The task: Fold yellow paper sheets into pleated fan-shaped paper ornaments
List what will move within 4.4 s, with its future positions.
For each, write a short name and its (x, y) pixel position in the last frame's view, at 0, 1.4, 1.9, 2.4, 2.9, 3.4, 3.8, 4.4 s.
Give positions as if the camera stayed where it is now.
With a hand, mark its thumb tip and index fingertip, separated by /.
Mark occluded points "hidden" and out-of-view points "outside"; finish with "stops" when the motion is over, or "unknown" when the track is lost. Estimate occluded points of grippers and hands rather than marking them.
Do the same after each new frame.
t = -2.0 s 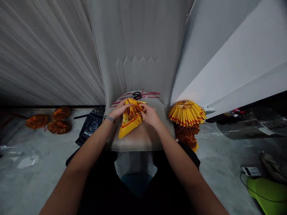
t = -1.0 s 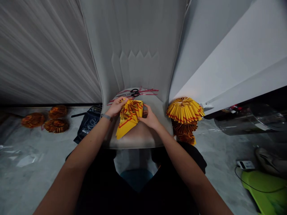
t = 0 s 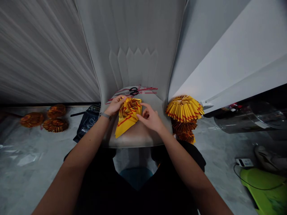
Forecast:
right hand: (137, 115)/(139, 104) (133, 107)/(133, 105) (135, 109)/(133, 107) (138, 114)/(139, 105) (141, 117)/(140, 103) (134, 116)/(132, 109) (134, 111)/(135, 109) (135, 106)/(136, 105)

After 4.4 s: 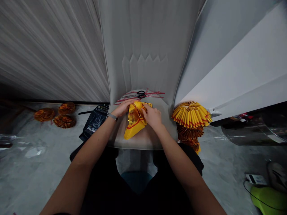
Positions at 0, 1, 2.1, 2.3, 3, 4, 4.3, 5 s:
left hand: (136, 102)/(139, 102) (136, 102)/(137, 103) (137, 106)/(139, 102) (136, 103)/(139, 104) (138, 103)/(139, 103) (136, 102)/(139, 105) (136, 102)/(139, 104) (130, 101)/(131, 100)
right hand: (143, 109)/(143, 108) (148, 120)/(152, 104) (147, 111)/(143, 110) (144, 110)/(141, 108) (149, 118)/(147, 108) (143, 121)/(148, 106) (144, 126)/(150, 106) (142, 124)/(148, 106)

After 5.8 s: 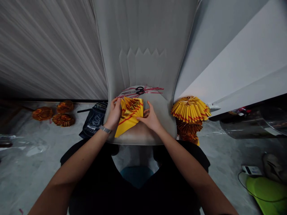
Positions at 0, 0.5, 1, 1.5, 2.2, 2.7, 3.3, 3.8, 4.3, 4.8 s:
yellow pleated paper ornament: (130, 115) (127, 117) (126, 117) (125, 117) (123, 115) (128, 118) (129, 119) (131, 116) (133, 116) (133, 117)
left hand: (120, 98)/(120, 98) (128, 106)/(126, 99) (127, 104)/(122, 94) (133, 112)/(128, 100) (129, 110)/(125, 98) (125, 105)/(131, 109) (128, 112)/(131, 103) (137, 121)/(136, 109) stops
right hand: (136, 118)/(147, 101) (137, 121)/(137, 105) (137, 118)/(138, 104) (132, 120)/(139, 103) (133, 116)/(135, 104) (130, 119)/(131, 106) (130, 123)/(132, 105) (133, 120)/(136, 106) (137, 122)/(135, 110) (138, 122)/(136, 112)

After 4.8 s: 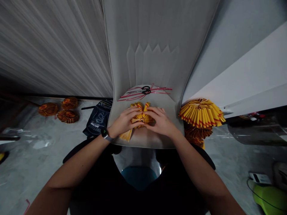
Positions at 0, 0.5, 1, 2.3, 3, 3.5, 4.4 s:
left hand: (143, 125)/(144, 112) (146, 130)/(148, 119) (145, 130)/(149, 119) (148, 130)/(148, 122) (148, 130)/(148, 123) (148, 129)/(149, 120) (148, 130)/(152, 118)
right hand: (145, 124)/(143, 113) (152, 108)/(150, 105) (149, 109)/(149, 107) (150, 110)/(147, 109) (146, 107)/(145, 106) (148, 102)/(149, 102) (148, 109)/(148, 108)

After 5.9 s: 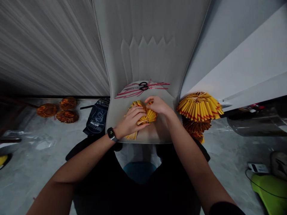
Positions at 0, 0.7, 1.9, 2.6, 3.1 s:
left hand: (149, 125)/(149, 116) (146, 124)/(146, 118) (146, 123)/(148, 109) (148, 122)/(149, 112) (154, 118)/(153, 107)
right hand: (147, 107)/(144, 104) (143, 100)/(144, 100) (147, 108)/(150, 109) (147, 100)/(146, 101) (155, 97)/(153, 98)

